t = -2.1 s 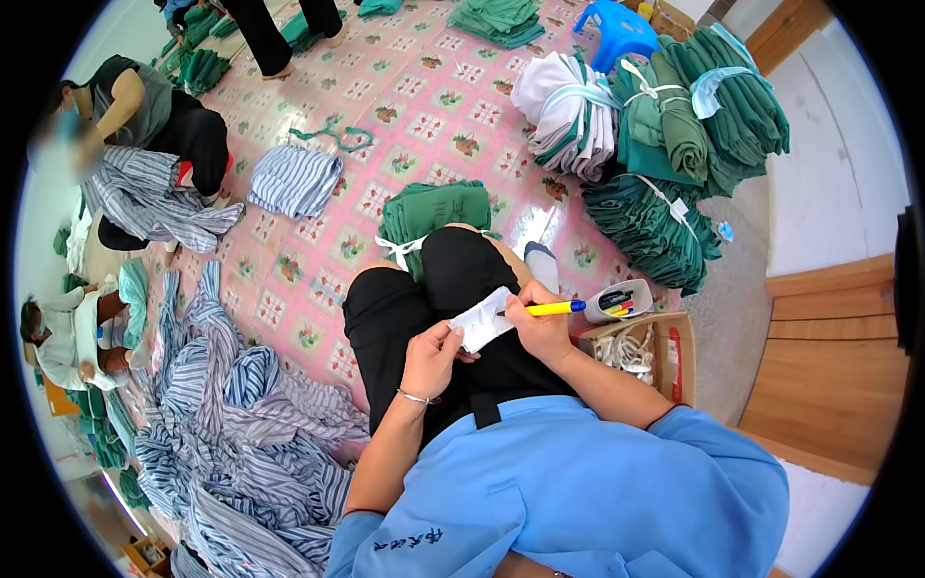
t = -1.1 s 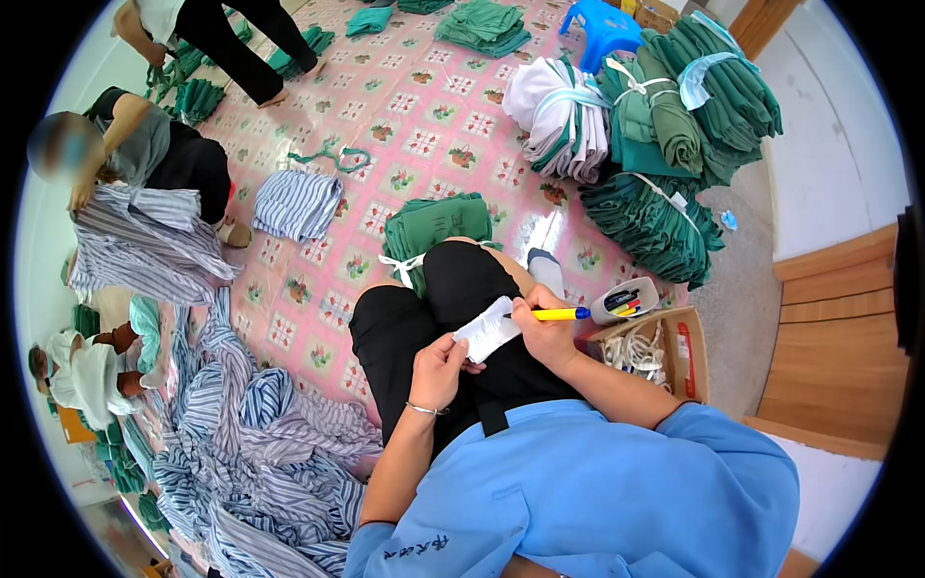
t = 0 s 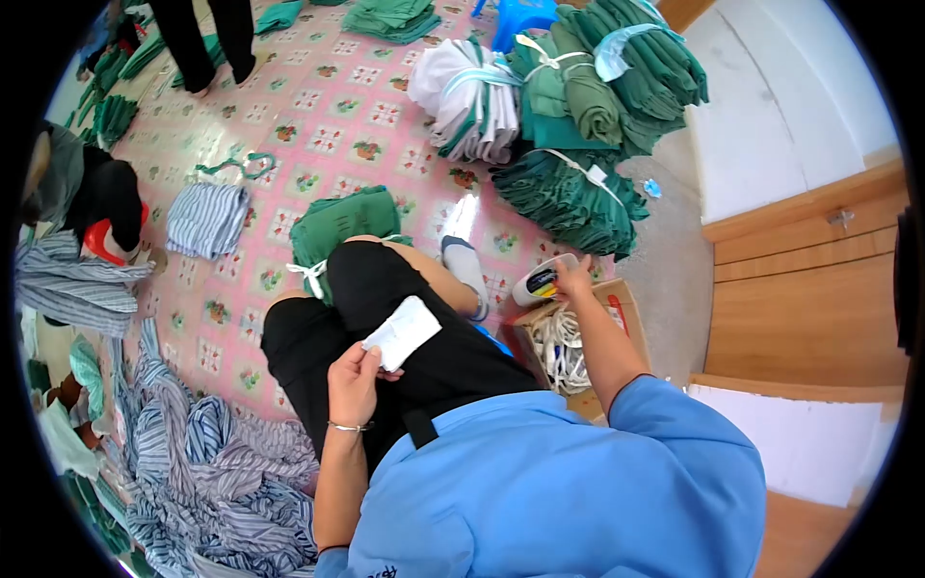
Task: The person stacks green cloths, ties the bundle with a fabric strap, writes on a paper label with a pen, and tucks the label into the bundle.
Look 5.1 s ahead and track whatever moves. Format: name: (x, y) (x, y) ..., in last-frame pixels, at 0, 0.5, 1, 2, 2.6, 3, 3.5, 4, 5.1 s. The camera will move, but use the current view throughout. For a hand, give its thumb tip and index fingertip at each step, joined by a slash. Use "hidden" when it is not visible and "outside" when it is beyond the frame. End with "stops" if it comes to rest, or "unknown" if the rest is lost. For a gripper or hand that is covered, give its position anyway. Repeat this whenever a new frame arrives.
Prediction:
white paper label: (403, 331) (396, 334) (370, 367) (357, 347) stops
small stack of white paper slips: (399, 337) (393, 341) (368, 374) (359, 359) stops
left hand: (377, 346)/(391, 347) (376, 349)/(387, 342) (332, 350)/(381, 337) (335, 344)/(367, 325) unknown
right hand: (558, 263)/(582, 258) (416, 320)/(426, 310) (382, 343)/(387, 335) (370, 340)/(370, 318) (368, 339)/(366, 316) (370, 340)/(368, 319) (367, 343)/(370, 328) (371, 330)/(370, 319) (360, 330)/(356, 320)

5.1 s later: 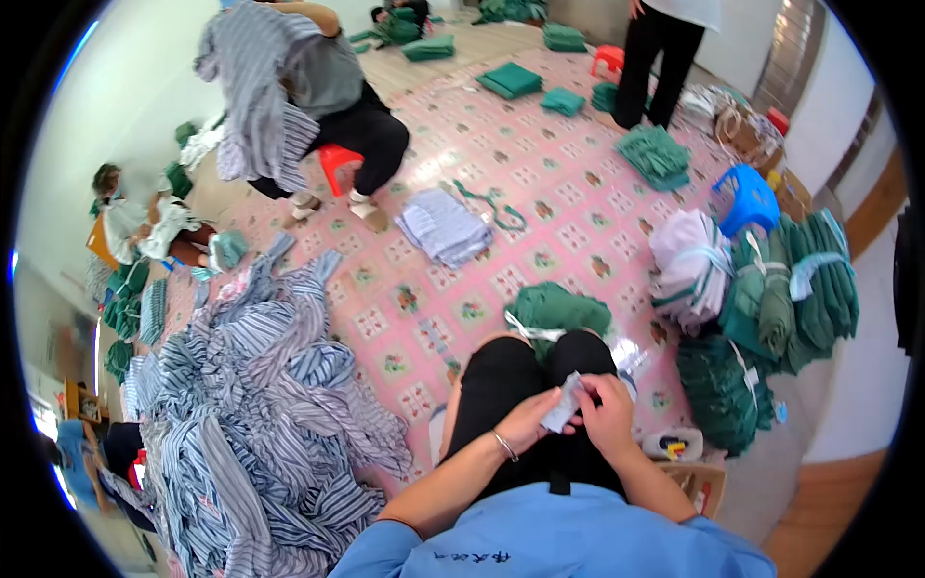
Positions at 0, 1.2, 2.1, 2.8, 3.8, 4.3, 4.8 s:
white paper label: (564, 402) (572, 394) (570, 396) (570, 396) (581, 388) (578, 393) (590, 385)
right hand: (582, 391)/(586, 383) (586, 391)/(592, 389) (583, 392)/(587, 390) (583, 394)/(587, 392) (604, 380)/(608, 381) (599, 387)/(605, 387) (613, 378)/(616, 377)

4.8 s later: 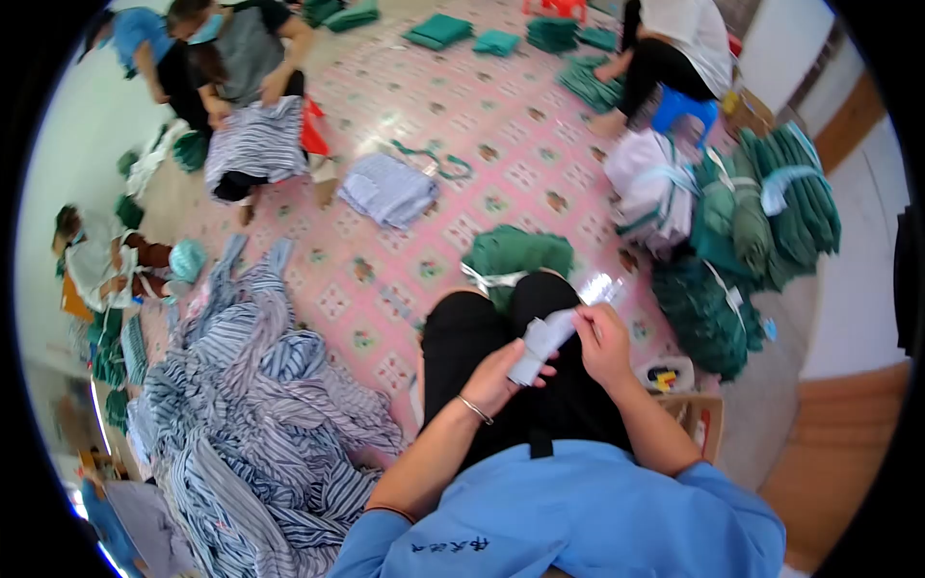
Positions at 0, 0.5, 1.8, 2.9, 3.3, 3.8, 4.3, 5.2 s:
white paper label: (554, 331) (570, 304) (549, 329) (548, 328) (548, 329) (550, 328) (551, 326) (571, 307)
left hand: (518, 341)/(546, 341) (534, 367)/(555, 349) (535, 366)/(552, 346) (537, 365)/(553, 348) (537, 366)/(554, 349) (539, 365)/(556, 348) (539, 367)/(556, 349) (524, 354)/(545, 340)
right hand: (578, 319)/(581, 318) (595, 301)/(593, 301) (575, 321)/(573, 318) (573, 322)/(573, 320) (574, 323)/(573, 322) (574, 322)/(575, 321) (576, 324)/(576, 322) (594, 306)/(594, 306)

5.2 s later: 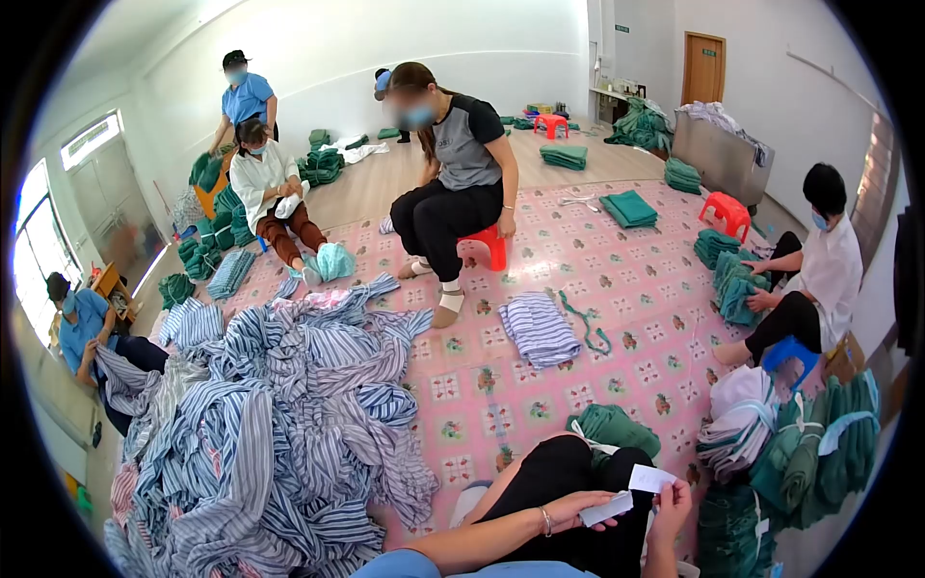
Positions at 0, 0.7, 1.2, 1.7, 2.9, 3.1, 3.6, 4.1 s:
white paper label: (652, 480) (658, 476) (632, 489) (647, 484) (618, 488) (632, 488) (617, 491) (612, 490)
small stack of white paper slips: (607, 507) (603, 495) (603, 487) (609, 483) (603, 470) stops
left hand: (607, 497)/(622, 496) (605, 493)/(617, 486) (594, 467)/(609, 465) (608, 479)/(608, 454) (607, 484)/(614, 480) (608, 492)/(612, 483) (611, 496)/(611, 497) (609, 493)/(609, 495)
right hand: (667, 485)/(667, 485) (671, 481)/(672, 478) (645, 489)/(646, 485) (660, 481)/(653, 487) (633, 495)/(637, 487) (642, 492)/(644, 483) (619, 500)/(623, 485) (617, 501)/(620, 486)

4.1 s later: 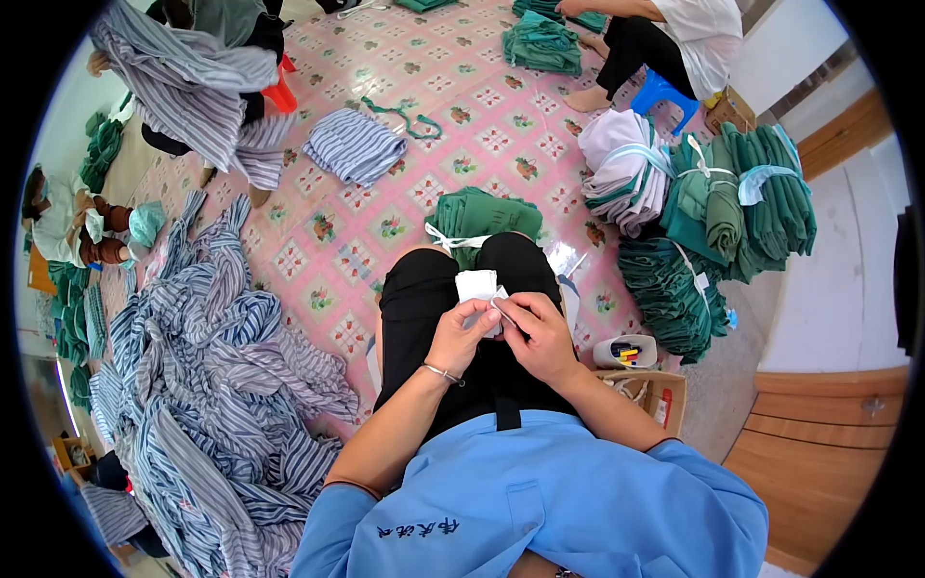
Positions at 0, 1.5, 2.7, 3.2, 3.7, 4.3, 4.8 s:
white paper label: (496, 308) (523, 349) (528, 357) (530, 361) (532, 365) (547, 363) (552, 345)
small stack of white paper slips: (477, 288) (508, 307) (516, 311) (520, 314) (519, 320) (612, 307) (651, 336)
left hand: (494, 312)/(496, 313) (513, 353)/(510, 354) (515, 357)/(513, 360) (515, 361)/(514, 361) (516, 366)/(515, 365) (523, 360)/(523, 359) (527, 341)/(527, 344)
right hand: (509, 320)/(501, 301) (589, 269)/(591, 249) (563, 301)/(554, 296) (560, 300)/(546, 295) (540, 309)/(534, 309) (628, 304)/(627, 292) (643, 286)/(644, 268)

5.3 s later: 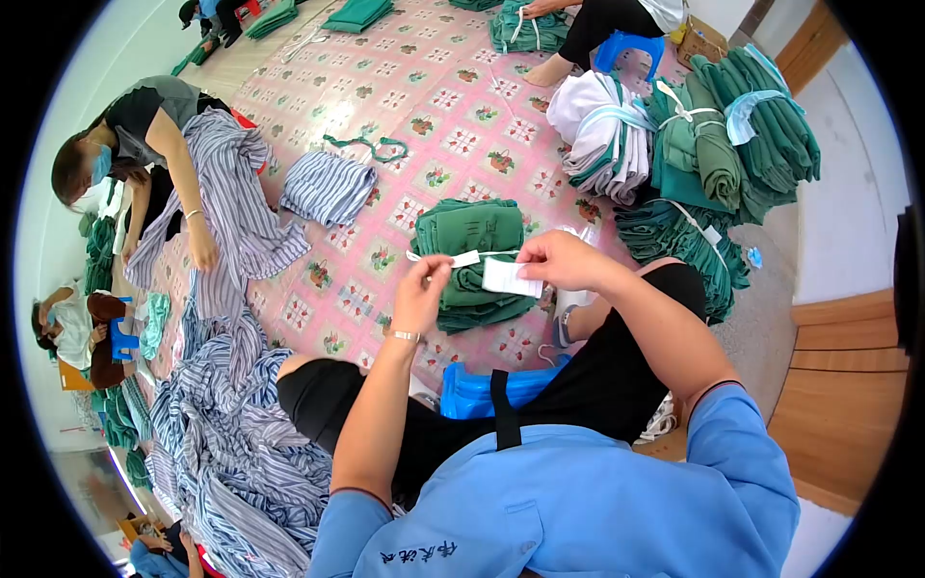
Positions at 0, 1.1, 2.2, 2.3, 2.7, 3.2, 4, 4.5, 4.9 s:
white paper label: (512, 277) (538, 257) (414, 292) (422, 284) (430, 297) (432, 300) (427, 308) stops
green cloth bundle tied with white strap: (470, 260) (474, 290) (409, 302) stops
left hand: (447, 270)/(453, 265) (471, 311)/(462, 309) (428, 312)/(430, 303) (428, 312)/(433, 302) (423, 305)/(431, 298) (423, 308)/(419, 309) (409, 310)/(413, 311) (414, 314)/(412, 313) (416, 320)/(410, 322)
right hand: (523, 276)/(523, 272) (551, 263)/(545, 259) (428, 290)/(419, 280) (428, 289)/(420, 282) (438, 315)/(436, 290) (436, 322)/(432, 297) (438, 326)/(433, 306) (440, 326)/(434, 305) (437, 335)/(432, 314)

